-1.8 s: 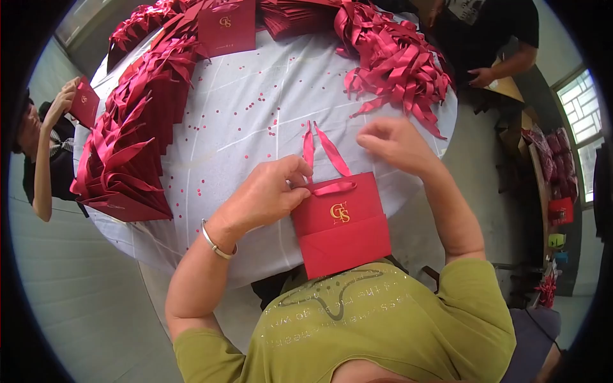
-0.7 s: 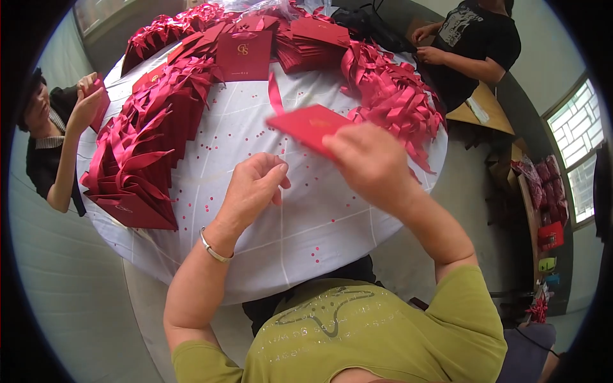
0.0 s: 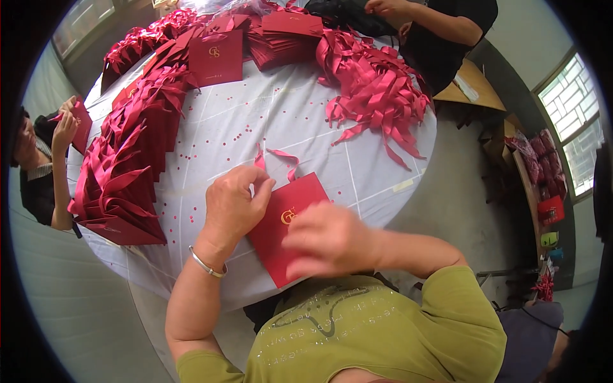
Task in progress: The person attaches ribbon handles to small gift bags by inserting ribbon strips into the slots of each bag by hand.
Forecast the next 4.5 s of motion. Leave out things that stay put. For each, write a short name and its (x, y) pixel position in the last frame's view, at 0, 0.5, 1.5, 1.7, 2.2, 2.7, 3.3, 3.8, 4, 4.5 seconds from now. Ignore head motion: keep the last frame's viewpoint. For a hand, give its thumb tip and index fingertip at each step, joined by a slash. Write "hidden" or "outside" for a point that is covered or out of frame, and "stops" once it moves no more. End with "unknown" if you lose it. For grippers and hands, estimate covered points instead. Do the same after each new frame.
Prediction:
red paper gift bag: (290, 228) (300, 229) (305, 237) (304, 237) (304, 239) (304, 242) stops
pink satin ribbon: (352, 132) (345, 136) (347, 135) (352, 135) (365, 166) (367, 167) (363, 161) (360, 166) (359, 167) (356, 172)
left hand: (266, 180)/(261, 179) (275, 194)/(278, 186) (290, 208)/(292, 199) (288, 207)/(291, 199) (288, 206)/(292, 195) (289, 207)/(290, 191) (294, 208)/(291, 201) stops
right hand: (296, 262)/(293, 236) (339, 142)/(342, 137) (276, 146)/(283, 143) (280, 147)/(290, 141) (321, 198)/(328, 191) (315, 204)/(327, 200) (329, 196)/(336, 197) (322, 204)/(324, 199) (320, 206)/(324, 202) (321, 207)/(322, 205)

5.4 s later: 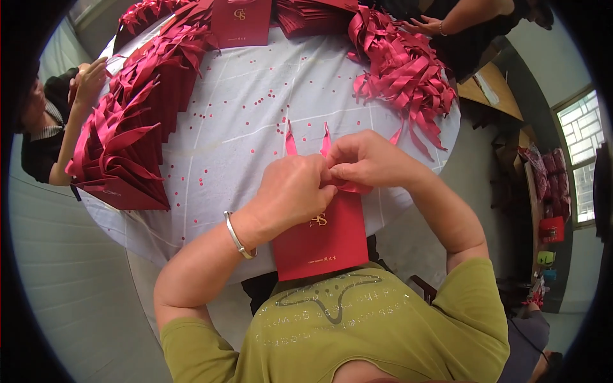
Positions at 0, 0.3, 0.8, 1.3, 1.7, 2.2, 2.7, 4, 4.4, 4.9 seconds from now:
left hand: (330, 189)/(321, 181) (332, 191)/(321, 183) (331, 192)/(321, 183) (335, 196)/(324, 185) (336, 194)/(333, 184) (335, 195)/(334, 183) (335, 196)/(336, 185) (333, 195)/(320, 176) (332, 196)/(325, 181) (333, 197)/(327, 182)
right hand: (333, 173)/(330, 173) (329, 179)/(325, 178) (328, 180)/(324, 171) (317, 118)/(322, 111) (309, 127)/(312, 119) (323, 122)/(325, 112) (315, 119)/(316, 114) (318, 127)/(323, 113) (320, 122)/(324, 111) (318, 123)/(318, 111)

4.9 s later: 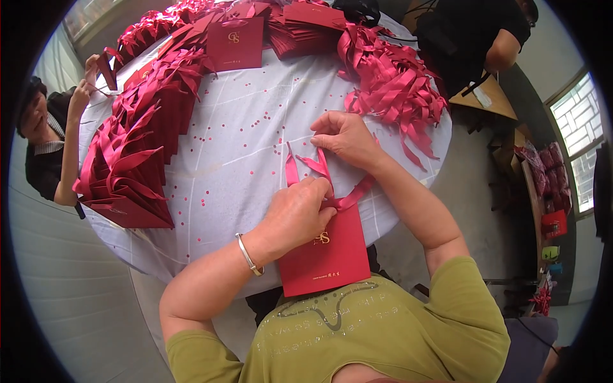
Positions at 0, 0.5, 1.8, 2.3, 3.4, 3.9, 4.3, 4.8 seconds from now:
red paper gift bag: (324, 245) (324, 243) (324, 235) (324, 239) (339, 232) stops
pink satin ribbon: (345, 202) (346, 199) (340, 198) (357, 195) (346, 185) (357, 182) (353, 185) (349, 186)
left hand: (330, 211)/(323, 197) (326, 203)/(321, 192) (318, 189)/(315, 184) (296, 198)/(303, 195) (304, 199)/(311, 203) stops
right hand: (312, 141)/(312, 130) (346, 177)/(343, 161) (366, 195)/(366, 191) (318, 222)/(323, 215) (335, 206)/(335, 200) (329, 212)/(334, 205) (337, 214)/(337, 208) (327, 213)/(326, 204)

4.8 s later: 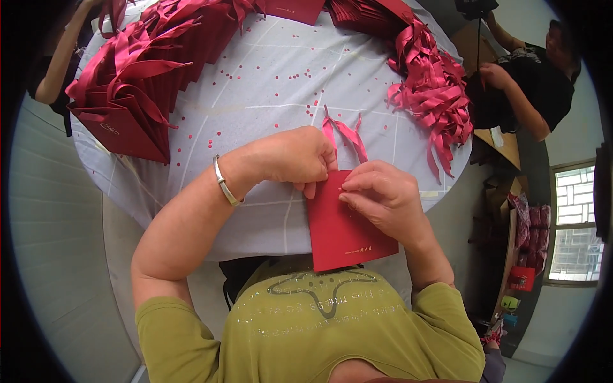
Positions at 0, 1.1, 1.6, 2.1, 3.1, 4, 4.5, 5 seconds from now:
red paper gift bag: (351, 218) (350, 221) (349, 224) (358, 224) (359, 234) (358, 223) (371, 147) (304, 0)
pink satin ribbon: (378, 174) (393, 182) (356, 181) (365, 196) (363, 225) (359, 193) (376, 114) hidden
left hand: (322, 176)/(326, 179) (319, 177)/(323, 183) (319, 177)/(320, 184) (327, 186)/(327, 183) (322, 198)/(322, 188) (333, 176)/(307, 175) (313, 78)/(318, 90) (309, 82)/(304, 86)
right hand: (346, 194)/(350, 185) (340, 189)/(343, 188) (335, 181)/(335, 178) (349, 165)/(346, 163) (329, 191)/(324, 174) (381, 171)/(383, 173) (402, 123)/(399, 114) outside

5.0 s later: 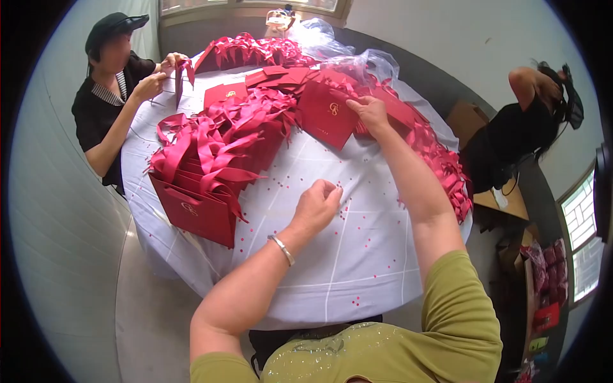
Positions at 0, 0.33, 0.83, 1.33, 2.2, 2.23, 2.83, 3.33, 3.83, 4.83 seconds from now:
red paper gift bag: (395, 107) (395, 107) (395, 107) (392, 107) (374, 161) (369, 176) (365, 230) (362, 235) (359, 245) (344, 271)
pink satin ribbon: hidden hidden hidden hidden hidden hidden hidden hidden (418, 198) (404, 215)
left hand: (338, 190)/(333, 192) (337, 193)/(332, 195) (339, 196)/(333, 196) (339, 200)/(334, 196) (325, 172)/(333, 184) (322, 170)/(332, 183) (354, 239)/(360, 220) (350, 249)/(358, 235) (355, 260)/(356, 242) (352, 242)/(350, 238)
right hand: (345, 101)/(352, 99) (334, 100)/(347, 92) (318, 131)/(332, 122) (375, 115)/(381, 97) (405, 176)/(401, 166) (402, 187)/(397, 178) (391, 238)/(395, 226) (397, 214)/(396, 210) (403, 221)/(404, 218) (371, 262)/(371, 255)

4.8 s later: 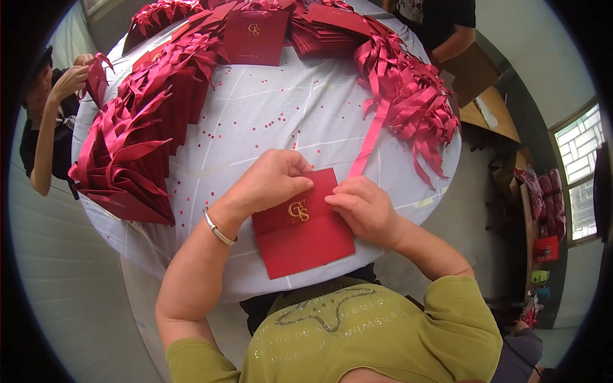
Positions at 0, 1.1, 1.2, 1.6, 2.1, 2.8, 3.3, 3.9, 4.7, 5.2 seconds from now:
red paper gift bag: (302, 224) (307, 231) (306, 232) (306, 232) (309, 236) (308, 245) (312, 249) (310, 240) (311, 242) (315, 236)
pink satin ribbon: (370, 142) (371, 148) (371, 149) (371, 150) (361, 147) (363, 208) (357, 199) (345, 181) (346, 163) (354, 187)
left hand: (309, 184)/(307, 178) (310, 192)/(315, 188) (309, 193)/(313, 188) (310, 193)/(315, 188) (313, 192)/(315, 189) (323, 206)/(322, 195) (328, 212)/(326, 205) (317, 198)/(314, 190) (318, 200)/(317, 191) (314, 191)/(316, 184)
right hand: (336, 206)/(332, 199) (339, 196)/(336, 190) (339, 194)/(335, 189) (333, 196)/(332, 187) (329, 199)/(329, 192) (328, 194)/(320, 194) (317, 169)/(315, 161) (326, 125)/(329, 120) (370, 107)/(369, 114) (422, 190)/(431, 151)

